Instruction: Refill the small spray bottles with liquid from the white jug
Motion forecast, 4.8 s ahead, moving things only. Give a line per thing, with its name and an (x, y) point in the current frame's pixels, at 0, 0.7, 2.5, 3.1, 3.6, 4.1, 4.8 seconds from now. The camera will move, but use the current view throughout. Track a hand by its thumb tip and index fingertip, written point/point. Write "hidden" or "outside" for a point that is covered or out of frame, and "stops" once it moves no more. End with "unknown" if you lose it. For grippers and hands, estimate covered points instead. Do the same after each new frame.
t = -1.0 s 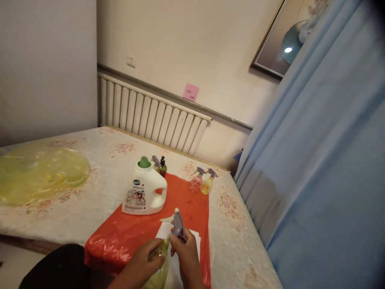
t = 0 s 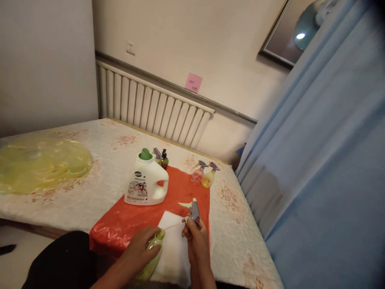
white detergent jug with green spout: (146, 181) (146, 181) (146, 181) (144, 182) (138, 175) (152, 154) (178, 196)
clear yellow spray bottle body: (150, 257) (147, 233) (152, 211) (150, 210) (150, 210) (149, 211) (149, 205)
grey trigger spray head with tube: (194, 213) (200, 210) hidden hidden hidden (145, 184) (145, 184)
left hand: (157, 245)/(162, 236) (155, 223)/(157, 217) (152, 213)/(160, 202) (151, 212)/(158, 203) (150, 213)/(156, 205) (150, 212)/(156, 205) (151, 206)/(157, 197)
right hand: (188, 216)/(188, 217) (200, 208)/(201, 210) unknown

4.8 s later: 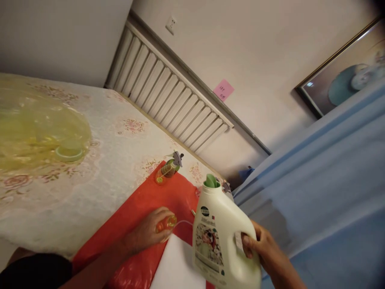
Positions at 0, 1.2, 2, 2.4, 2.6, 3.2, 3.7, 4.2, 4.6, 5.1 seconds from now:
white detergent jug with green spout: (223, 237) (219, 261) (220, 260) stops
right hand: (241, 237)/(240, 236) (235, 253)/(233, 263) (234, 248)/(236, 260) (234, 248)/(238, 258) (234, 247)/(238, 257) (234, 243)/(237, 255) stops

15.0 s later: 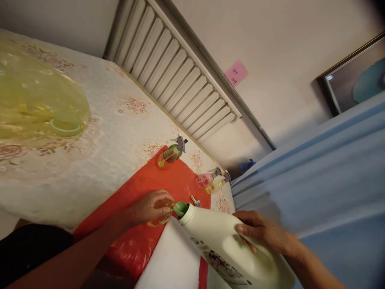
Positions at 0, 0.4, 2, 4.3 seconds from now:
white detergent jug with green spout: (226, 246) (225, 246) (198, 182) (165, 176)
clear yellow spray bottle body: (161, 211) (160, 211) (162, 212) (162, 225)
grey trigger spray head with tube: (196, 201) (196, 201) (196, 201) (214, 212)
left hand: (172, 209)/(174, 204) (172, 209)/(174, 204) (171, 212)/(174, 207) (166, 216)/(166, 207)
right hand: (234, 227)/(237, 236) (234, 226)/(237, 236) (216, 194)/(211, 184) (201, 206)/(200, 207)

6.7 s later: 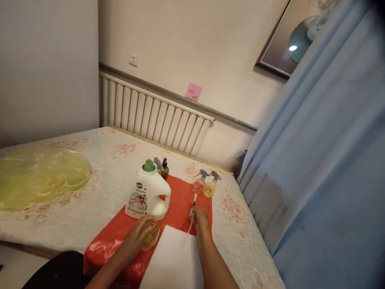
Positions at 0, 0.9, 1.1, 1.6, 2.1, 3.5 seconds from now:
grey trigger spray head with tube: hidden hidden (166, 203) (155, 218) (157, 220) (154, 223)

